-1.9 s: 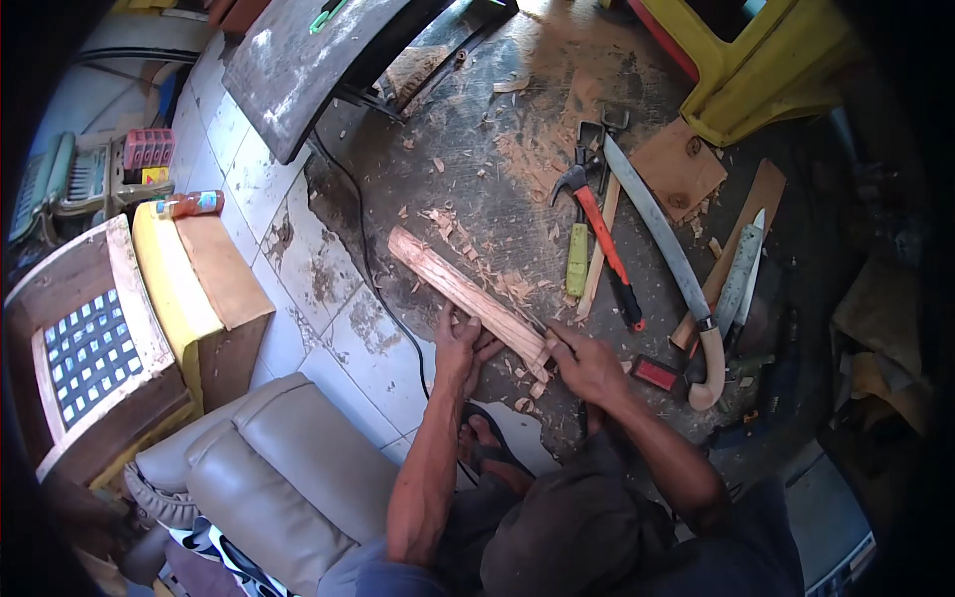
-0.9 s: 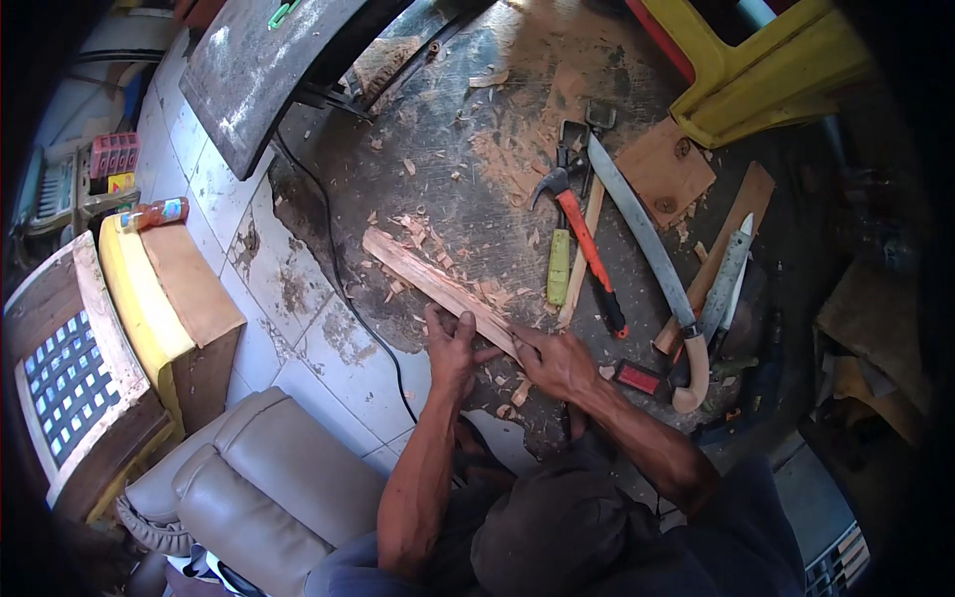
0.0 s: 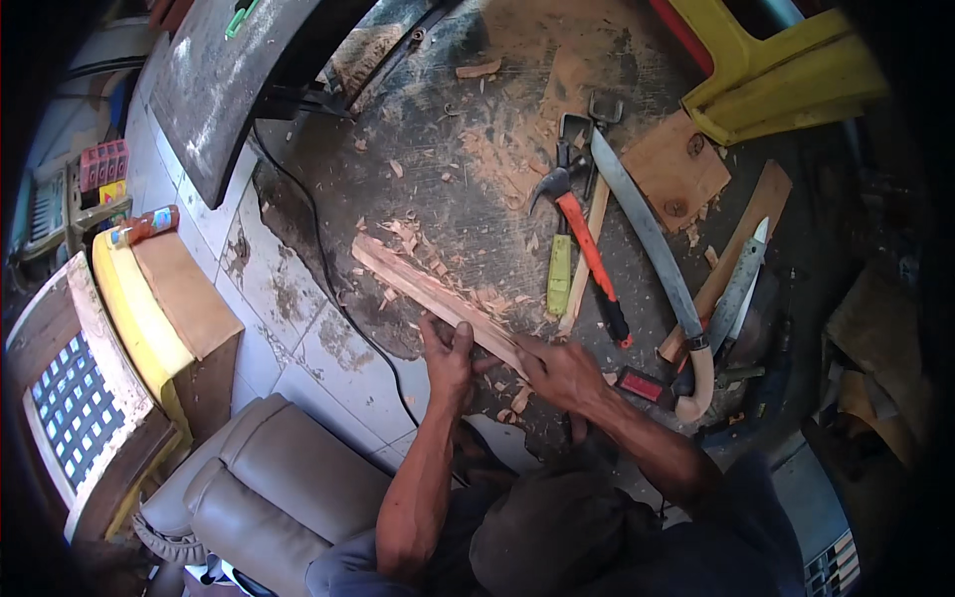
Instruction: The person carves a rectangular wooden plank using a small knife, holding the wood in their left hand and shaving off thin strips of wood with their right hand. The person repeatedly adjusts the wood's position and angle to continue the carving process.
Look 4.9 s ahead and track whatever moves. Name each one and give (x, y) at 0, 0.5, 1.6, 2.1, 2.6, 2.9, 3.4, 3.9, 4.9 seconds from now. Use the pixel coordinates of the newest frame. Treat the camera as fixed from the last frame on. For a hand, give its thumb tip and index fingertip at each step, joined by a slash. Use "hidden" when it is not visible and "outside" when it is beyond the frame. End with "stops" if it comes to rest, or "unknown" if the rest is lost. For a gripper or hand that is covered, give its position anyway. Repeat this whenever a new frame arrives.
small carving knife: (518, 345) (524, 354) (529, 354) (527, 347) (522, 351) (531, 359) (542, 363) (540, 362) (516, 344)
right hand: (522, 351)/(515, 332) (534, 373)/(525, 349) (539, 371)/(529, 347) (539, 367)/(528, 346) (540, 369)/(527, 348) (537, 372)/(526, 351) (549, 379)/(537, 354) (552, 382)/(538, 356) (538, 372)/(523, 348)

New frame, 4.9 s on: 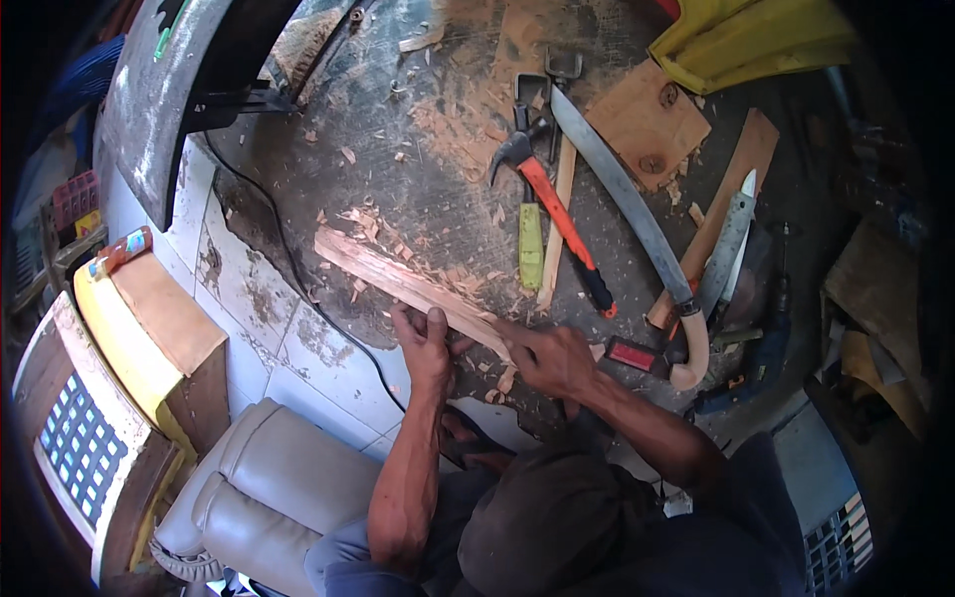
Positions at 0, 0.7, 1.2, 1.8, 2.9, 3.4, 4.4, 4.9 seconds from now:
right hand: (521, 353)/(504, 329) (511, 344)/(496, 319) (505, 336)/(489, 314) (505, 339)/(492, 314) (515, 347)/(500, 323) (519, 352)/(505, 327) stops

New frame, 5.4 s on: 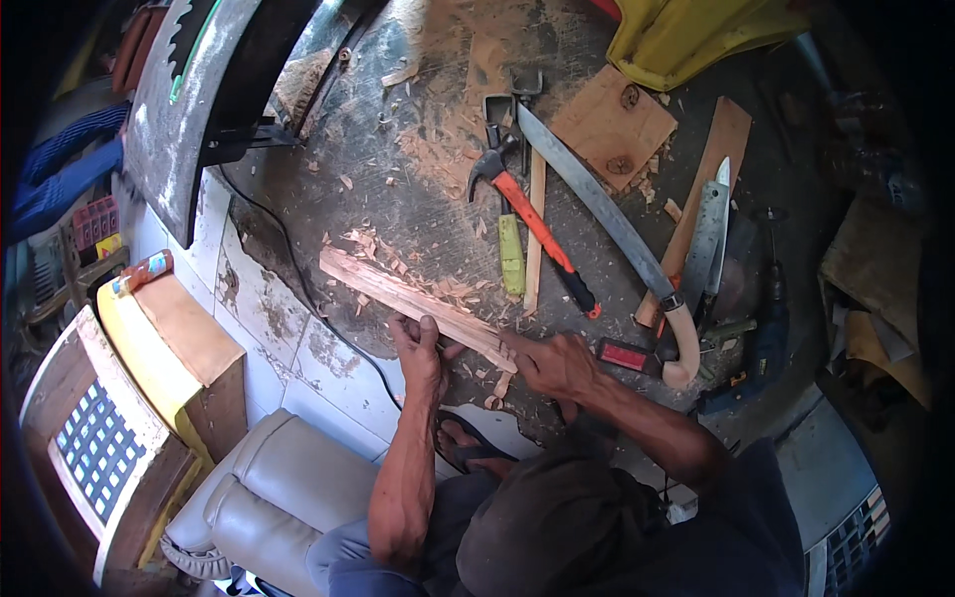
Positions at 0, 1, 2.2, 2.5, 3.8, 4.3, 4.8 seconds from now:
small carving knife: (504, 339) (481, 324) hidden hidden (491, 323) (498, 333) (500, 335)
right hand: (518, 352)/(498, 328) (500, 345)/(485, 321) (462, 325)/(455, 304) (467, 330)/(465, 313) (514, 349)/(500, 326) stops

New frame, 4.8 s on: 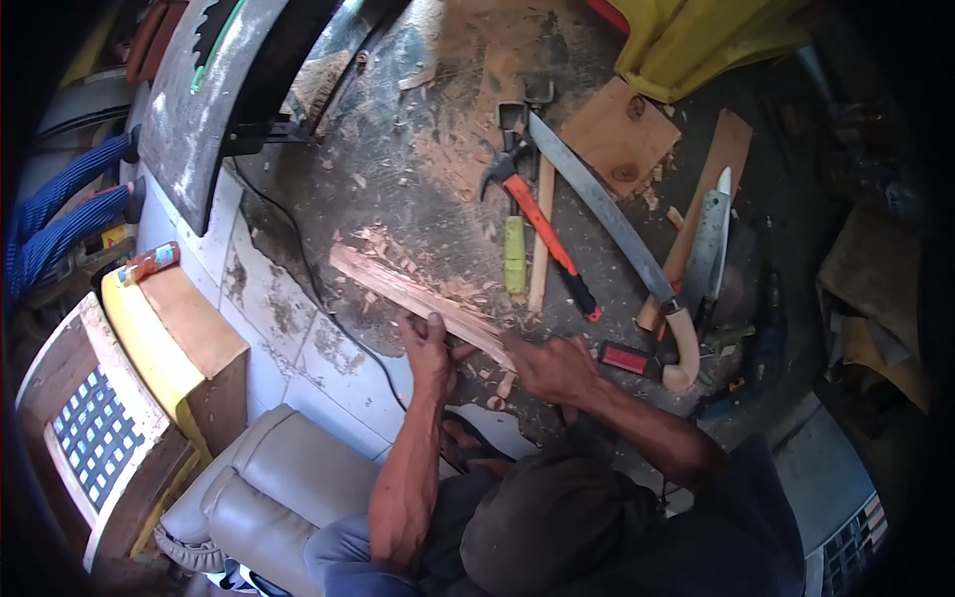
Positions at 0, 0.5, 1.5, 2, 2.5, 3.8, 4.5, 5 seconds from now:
carved wooden plank: (424, 301) (432, 304) (429, 299) (430, 299) (424, 299) (428, 298) (434, 289) (354, 348)
small carving knife: (504, 339) (511, 343) (519, 349) (515, 344) (508, 342) (496, 328) (520, 312) (555, 311)
left hand: (437, 313)/(423, 305) (439, 311)/(428, 306) (436, 306)/(426, 301) (437, 310)/(424, 302) (435, 309)/(422, 302) (436, 309)/(424, 301) (442, 294)/(427, 285) (359, 387)/(359, 328)
right hand: (523, 356)/(509, 333) (520, 357)/(507, 333) (535, 370)/(522, 344) (530, 363)/(520, 341) (530, 361)/(515, 337) (513, 352)/(497, 332) (523, 322)/(512, 302) (568, 357)/(575, 326)

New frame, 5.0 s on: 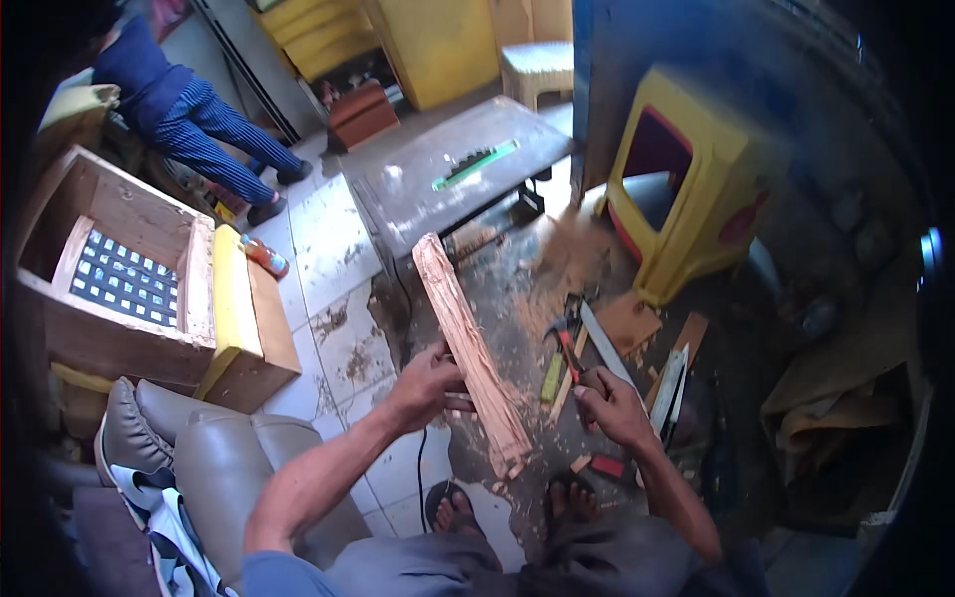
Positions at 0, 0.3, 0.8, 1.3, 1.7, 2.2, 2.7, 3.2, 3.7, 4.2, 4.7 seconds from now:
carved wooden plank: (470, 352) (443, 337) (429, 368) (450, 419) (479, 483) (474, 488) (478, 488) (482, 489) (490, 491) stops
small carving knife: (576, 372) (568, 355) (560, 356) (499, 357) (511, 404) (498, 422) (496, 422) (498, 434) (501, 449) (505, 465) (507, 473)
left hand: (464, 370)/(472, 348) (415, 364)/(433, 311) (399, 369)/(423, 340) (429, 424)/(447, 401) (470, 458)/(491, 472) (466, 463)/(479, 469) (470, 462)/(482, 472) (473, 464)/(485, 473) (477, 467)/(486, 474) stops
right hand: (580, 392)/(582, 391) (558, 379)/(562, 373) (561, 374)/(546, 390) (508, 362)/(505, 360) (515, 402)/(514, 399) (502, 418)/(497, 415) (498, 423)/(495, 419) (497, 437)/(496, 434) (503, 451)/(500, 448) (508, 471)/(506, 468) (513, 480)/(508, 477)

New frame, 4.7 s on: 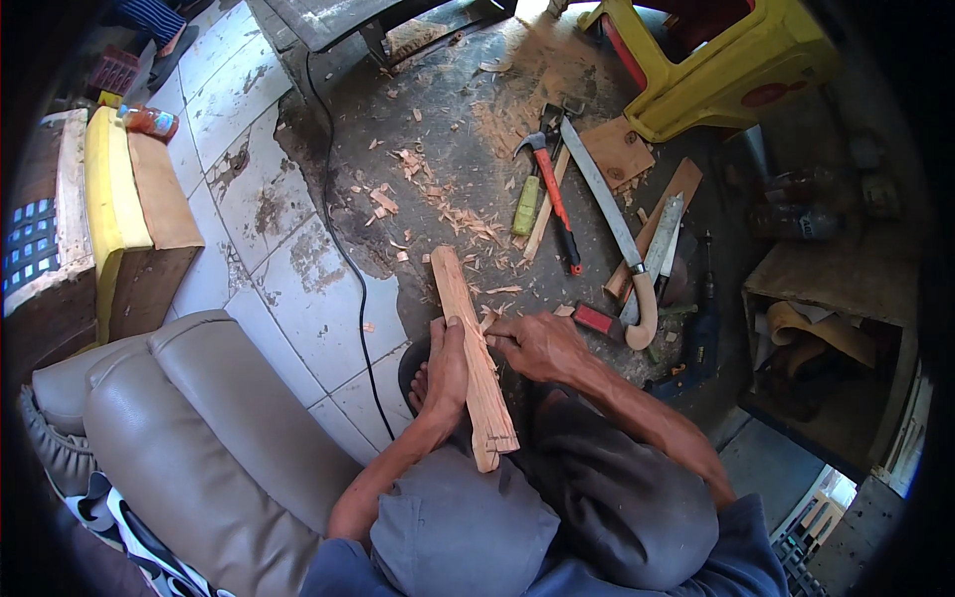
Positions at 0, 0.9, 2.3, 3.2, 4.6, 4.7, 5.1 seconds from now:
carved wooden plank: (473, 352) (476, 355) (436, 236) (458, 271) (488, 312) (483, 321) (482, 325)
small carving knife: (489, 333) (504, 374) (654, 286) (517, 250) (538, 257) (534, 304) (492, 344)
left hand: (451, 321)/(464, 325) (454, 324)/(466, 329) (384, 233)/(459, 222) (423, 248)/(474, 251) (487, 334)/(485, 323) (483, 339)/(478, 331) (486, 349)/(483, 344)
right hand: (500, 344)/(490, 338) (514, 383)/(509, 374) (634, 336)/(631, 268) (524, 275)/(523, 249) (536, 281)/(543, 266) (521, 316)/(525, 309) (500, 351)/(495, 351)

